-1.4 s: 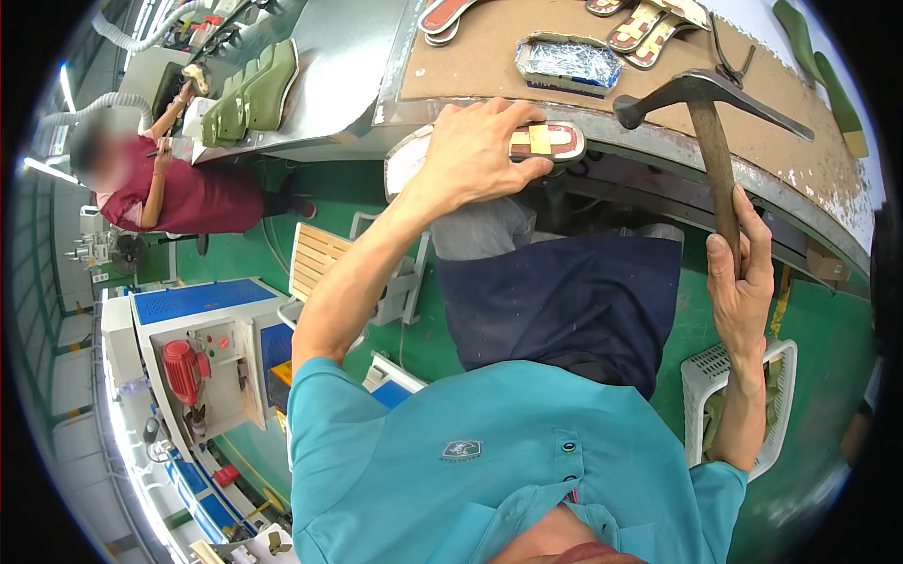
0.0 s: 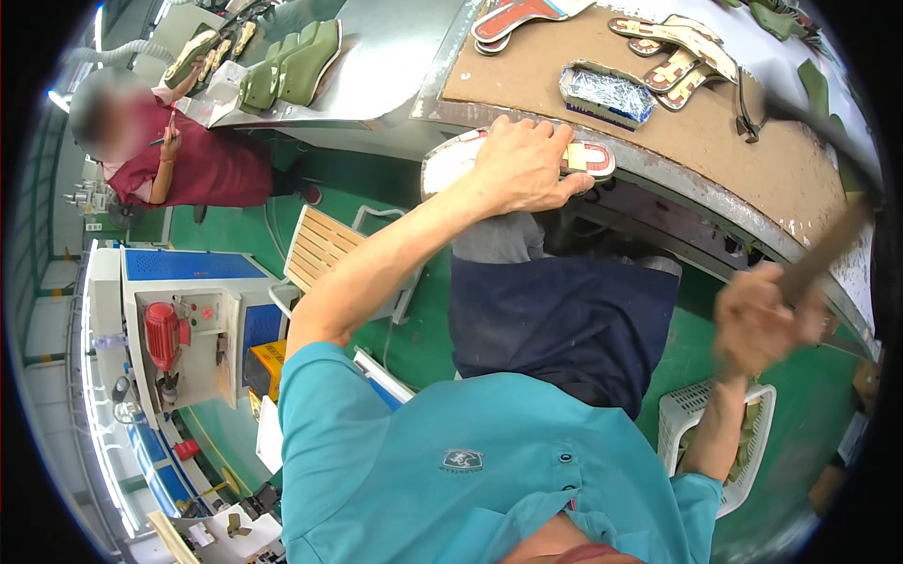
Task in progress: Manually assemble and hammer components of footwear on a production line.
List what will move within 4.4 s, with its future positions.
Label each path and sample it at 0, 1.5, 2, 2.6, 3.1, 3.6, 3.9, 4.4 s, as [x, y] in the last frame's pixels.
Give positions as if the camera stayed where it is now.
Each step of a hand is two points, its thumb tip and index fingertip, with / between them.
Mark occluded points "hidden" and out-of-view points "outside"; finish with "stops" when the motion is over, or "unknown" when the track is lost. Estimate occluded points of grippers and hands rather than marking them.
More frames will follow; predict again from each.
wooden-handled hammer: [838, 226] [740, 163] [807, 198] [805, 196] [804, 198] [801, 195] [798, 210] [798, 210]
green shoe last with insole: [515, 162] [515, 157] [347, 23] [394, 65] [325, 53] [358, 59] stops
patterned insole with red and grey underside: [680, 39] [680, 39] [680, 39] [680, 39] [680, 39] [681, 39] outside [623, 19]
left hand: [583, 181]/[555, 140] [573, 187]/[561, 134] [344, 19]/[318, 22] [410, 69]/[378, 65] [340, 53]/[329, 32] [627, 38]/[634, 23] [626, 13]/outside [609, 59]/[607, 48]
right hand: [748, 293]/[773, 259] [709, 253]/[734, 227] [798, 243]/[802, 226] [798, 243]/[800, 227] [796, 246]/[798, 228] [800, 247]/[809, 228] [853, 192]/[866, 191] [812, 130]/[823, 122]

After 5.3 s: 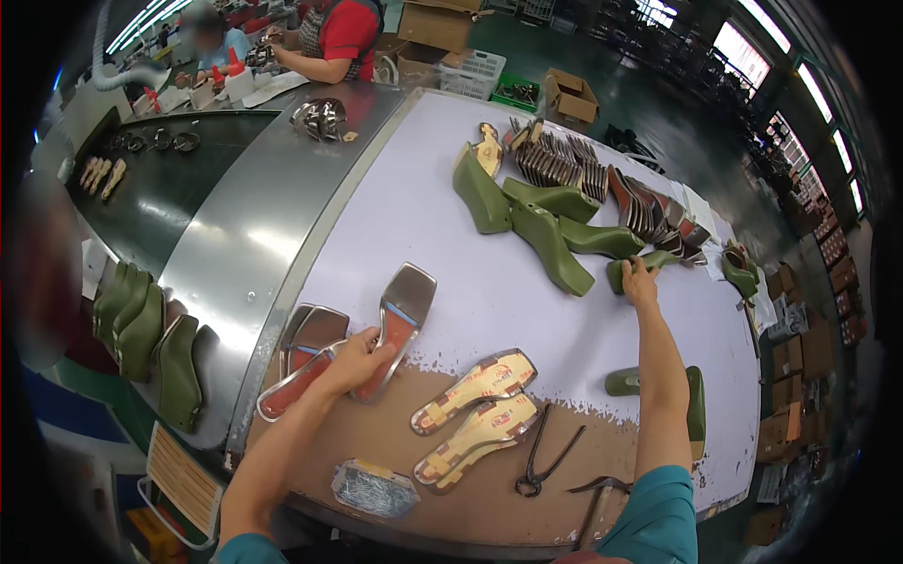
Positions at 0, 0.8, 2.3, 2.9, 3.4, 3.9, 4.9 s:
green shoe last: [481, 193] [481, 193] [481, 193] [453, 239] [500, 350] outside [297, 539]
green shoe last with tan toe: [638, 268] [628, 358] stops
green shoe last: [600, 238] [587, 235] [641, 295] stops
patterned insole with red and grey underside: [392, 331] [390, 322] [405, 331] [401, 329] [391, 336] [328, 548] [289, 521]
left hand: [392, 348]/[394, 343] [386, 327]/[397, 332] [402, 344]/[389, 359] [399, 343]/[392, 353] [394, 335]/[399, 322] [307, 551]/[365, 540] [257, 505]/[245, 471]
right hand: [625, 261]/[632, 257] [600, 245]/[618, 233] [568, 249]/[578, 259] [447, 247]/[468, 211] [488, 360]/[528, 292] outside [355, 539]/[340, 534]

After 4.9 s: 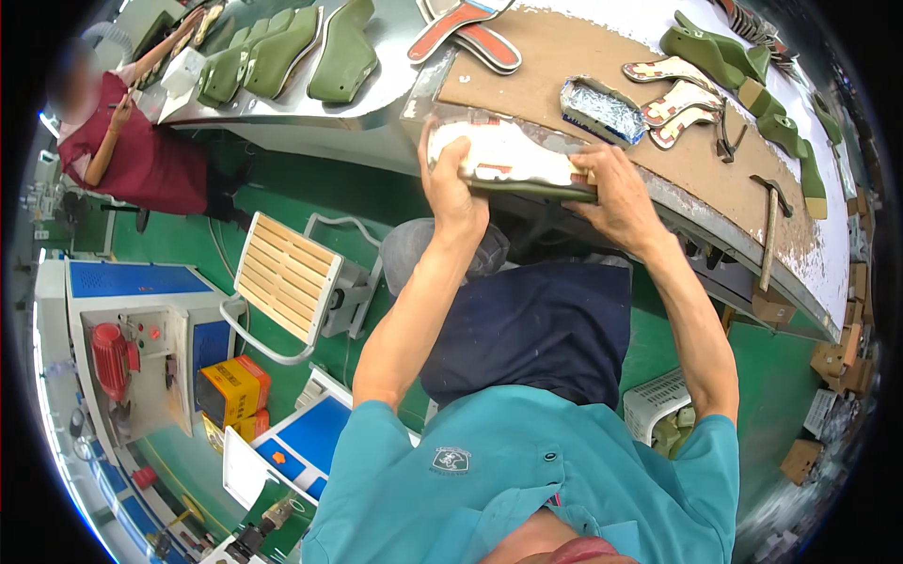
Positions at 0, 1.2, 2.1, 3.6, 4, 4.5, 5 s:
wooden-handled hammer: [770, 226] [770, 226] [770, 226] [736, 193] [713, 215] [689, 185] [727, 185]
green shoe last: [515, 185] [515, 191] [535, 181] [522, 180] stops
patterned insole with red and grey underside: [508, 155] [513, 169] [532, 165] [524, 166] stops
left hand: [461, 140]/[440, 115] [602, 98]/[600, 98] [602, 162]/[599, 156] [592, 200]/[587, 158] [566, 204]/[570, 159] stops
right hand: [576, 201]/[581, 160] [563, 210]/[562, 169] [706, 208]/[720, 190] [721, 263]/[733, 222] [708, 279]/[727, 242] [698, 250]/[713, 210] [705, 260]/[727, 223]

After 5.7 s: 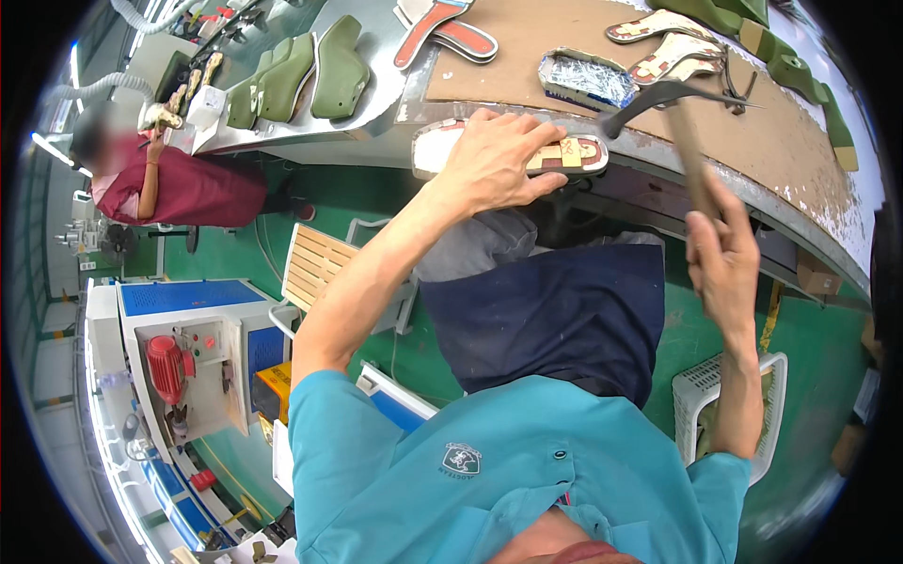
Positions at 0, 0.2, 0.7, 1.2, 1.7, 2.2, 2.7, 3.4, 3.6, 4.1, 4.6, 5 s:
wooden-handled hammer: [686, 141] [657, 147] [712, 128] [667, 154] [769, 136] [782, 153] [779, 149] [780, 150] [782, 154] [781, 156] [776, 144] [786, 166]
green shoe last with insole: [339, 68] [339, 68] [339, 68] [339, 68] [339, 68] [339, 68] [314, 68] [305, 79] [320, 66] stops
green shoe last: [509, 164] [510, 160] [511, 158] [518, 156] [507, 153] [313, 49] [372, 52] [372, 52] [372, 52] [363, 48] [350, 51] [350, 51]
patterned insole with red and grey underside: [429, 25] [429, 25] [429, 25] [429, 25] [429, 25] [429, 25] [429, 25] [429, 25] [429, 25] [429, 25] outside outside
left hand: [558, 181]/[560, 134] [558, 180]/[561, 134] [556, 180]/[561, 134] [558, 181]/[561, 133] [543, 179]/[556, 131] [312, 55]/[287, 74] [351, 74]/[328, 77] [308, 95]/[290, 75] [318, 76]/[299, 58] [380, 69]/[367, 41] [412, 37]/[398, 32] [465, 40]/[483, 41]
right hand: [697, 222]/[707, 174] [686, 221]/[688, 176] [717, 215]/[725, 167] [679, 236]/[685, 187] [764, 199]/[768, 167] [780, 197]/[780, 181] [781, 199]/[780, 186] [782, 203]/[781, 190] [784, 203]/[783, 189] [780, 205]/[778, 191] [778, 207]/[782, 184] [794, 101]/[808, 116]

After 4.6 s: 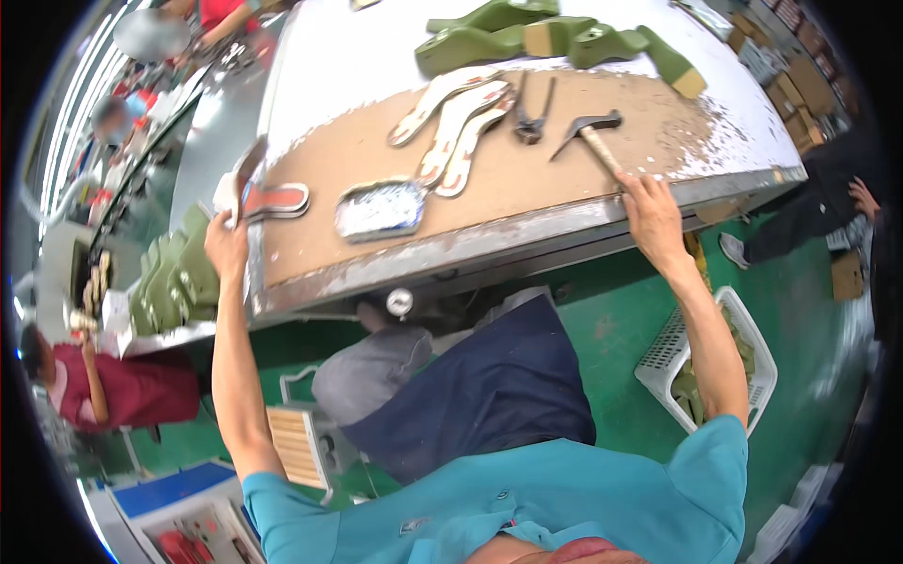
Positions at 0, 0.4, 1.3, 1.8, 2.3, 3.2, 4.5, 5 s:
wooden-handled hammer: [598, 148] [618, 162] [618, 162] [618, 162] [618, 162] [618, 162] [613, 145] [450, 274]
green shoe last: [607, 45] [607, 45] [430, 170] [395, 266] [367, 309] [365, 309] [358, 305] [360, 301]
patterned insole with red and grey underside: [243, 183] [266, 204] [278, 257] [286, 285] [306, 317] [327, 316] [325, 324] [323, 325]
left hand: [250, 213]/[239, 209] [269, 231]/[287, 218] [376, 208]/[405, 183] [263, 289]/[248, 238] [289, 315]/[262, 301] [380, 182]/[377, 175] [395, 289]/[391, 283] [395, 289]/[391, 281]
right hand: [633, 200]/[626, 176] [612, 78]/[636, 79] [465, 244]/[472, 172] [434, 292]/[423, 237] [424, 302]/[393, 271] [412, 308]/[379, 282] [626, 201]/[621, 169] [519, 321]/[491, 284]

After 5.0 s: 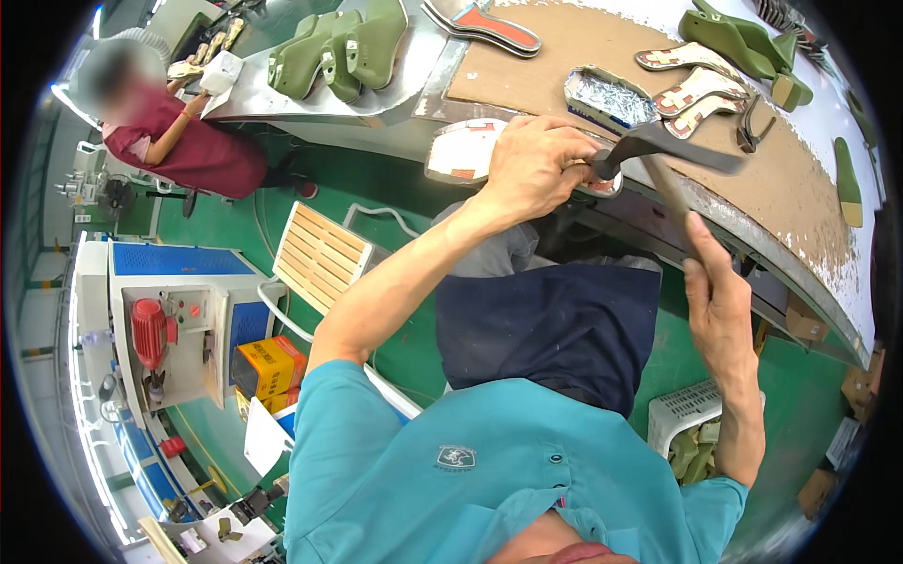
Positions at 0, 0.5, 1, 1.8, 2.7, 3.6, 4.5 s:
wooden-handled hammer: [667, 190] [731, 205] [839, 206] [776, 176] [712, 190] [795, 220] [796, 223]
green shoe last: [522, 166] [524, 172] [523, 176] [525, 174] [524, 175] [383, 56] [411, 46]
red and grey insole: [483, 25] [483, 25] [483, 25] [483, 25] [483, 25] [483, 25] [505, 18]
left hand: [589, 172]/[591, 163] [583, 200]/[583, 145] [585, 199]/[577, 146] [588, 197]/[578, 145] [582, 200]/[574, 133] [401, 70]/[371, 66] [508, 50]/[485, 31]
right hand: [699, 269]/[705, 221] [720, 279]/[737, 237] [767, 294]/[817, 245] [717, 260]/[735, 224] [678, 269]/[699, 228] [792, 262]/[801, 242] [687, 104]/[721, 87]

